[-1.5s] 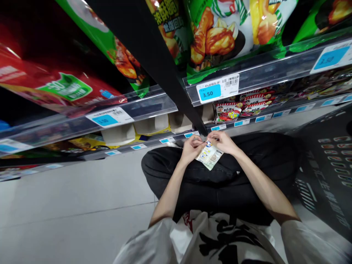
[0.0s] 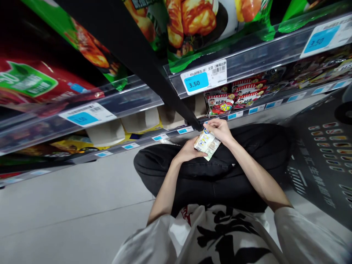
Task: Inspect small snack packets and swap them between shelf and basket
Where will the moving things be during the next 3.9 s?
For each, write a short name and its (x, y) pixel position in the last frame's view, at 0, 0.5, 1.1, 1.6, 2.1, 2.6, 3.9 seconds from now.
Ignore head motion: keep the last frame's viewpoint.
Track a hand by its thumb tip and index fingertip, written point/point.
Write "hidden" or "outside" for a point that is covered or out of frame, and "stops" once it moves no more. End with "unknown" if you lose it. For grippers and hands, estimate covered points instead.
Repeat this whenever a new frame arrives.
small pale yellow snack packet: (207, 144) (206, 141) (193, 127) (196, 132) (196, 137) stops
left hand: (207, 155)/(206, 141) (201, 158)/(199, 130) (192, 139)/(192, 132) (205, 147)/(206, 141) (206, 154)/(204, 158) stops
right hand: (201, 125)/(207, 127) (207, 121)/(211, 120) (212, 111)/(208, 124) (205, 122)/(205, 124) (203, 123)/(204, 128) (202, 124)/(207, 132) (204, 122)/(206, 133)

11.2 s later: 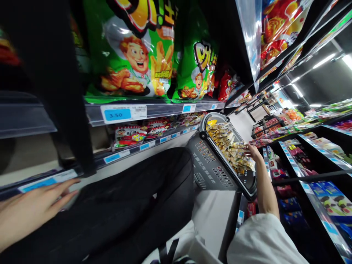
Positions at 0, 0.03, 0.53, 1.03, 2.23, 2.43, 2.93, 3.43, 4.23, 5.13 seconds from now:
small pale yellow snack packet: hidden hidden (242, 148) (258, 132) (106, 190) (105, 186) (106, 186) (103, 185) (102, 191) (100, 191)
right hand: (246, 145)/(245, 147) (246, 145)/(245, 147) (245, 143)/(249, 145) (265, 131)/(269, 133) (114, 179)/(119, 172) (113, 174)/(103, 162) (108, 174)/(104, 168) (107, 172)/(106, 167) (104, 176)/(101, 173) (105, 176)/(100, 173)

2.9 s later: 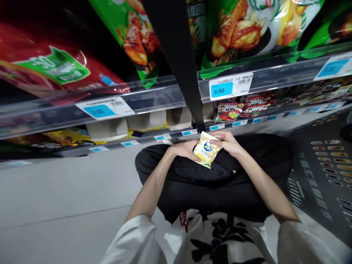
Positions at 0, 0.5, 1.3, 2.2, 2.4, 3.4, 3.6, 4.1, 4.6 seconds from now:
small pale yellow snack packet: (207, 150) (206, 147) (206, 151) (205, 150) (205, 151) (212, 143) (211, 138) (210, 138) (211, 144)
left hand: (201, 162)/(207, 148) (198, 161)/(205, 151) (195, 163)/(200, 155) (194, 163)/(199, 155) (194, 163)/(199, 156) (204, 151)/(207, 139) (202, 145)/(204, 137) (205, 153)/(208, 151) (205, 141)/(206, 138)
right hand: (209, 143)/(208, 137) (209, 141)/(209, 136) (207, 143)/(206, 139) (208, 142)/(206, 139) (207, 142)/(206, 139) (220, 137)/(218, 135) (219, 134)/(218, 134) (217, 126)/(211, 129) (212, 132)/(208, 133)

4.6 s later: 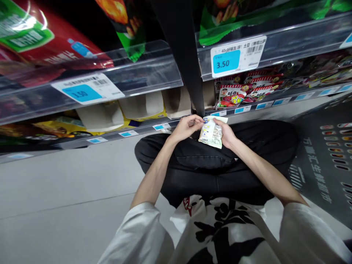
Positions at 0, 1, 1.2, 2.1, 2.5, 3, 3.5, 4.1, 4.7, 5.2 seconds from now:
left hand: (206, 129)/(207, 126) (200, 119)/(199, 121) (202, 121)/(200, 121) (203, 123)/(200, 124) (196, 114)/(199, 123) (197, 114)/(201, 121) (204, 126)/(205, 119) stops
right hand: (213, 119)/(209, 120) (205, 126)/(203, 123) (206, 125)/(203, 122) (205, 123)/(203, 124) (206, 123)/(204, 125) (205, 123)/(203, 124) (205, 124)/(203, 124) stops

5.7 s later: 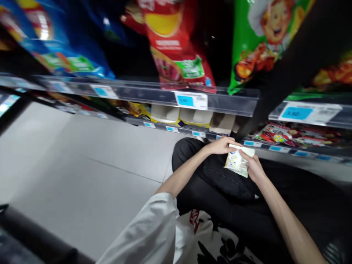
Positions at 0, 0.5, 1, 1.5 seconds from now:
small pale yellow snack packet: (239, 161) (230, 167) (225, 174) (218, 177)
left hand: (238, 150)/(242, 147) (229, 194)/(237, 182) (214, 183)/(220, 167) (204, 186)/(206, 173)
right hand: (239, 151)/(238, 150) (232, 155)/(229, 158) (242, 171)/(230, 163) (224, 179)/(230, 169)

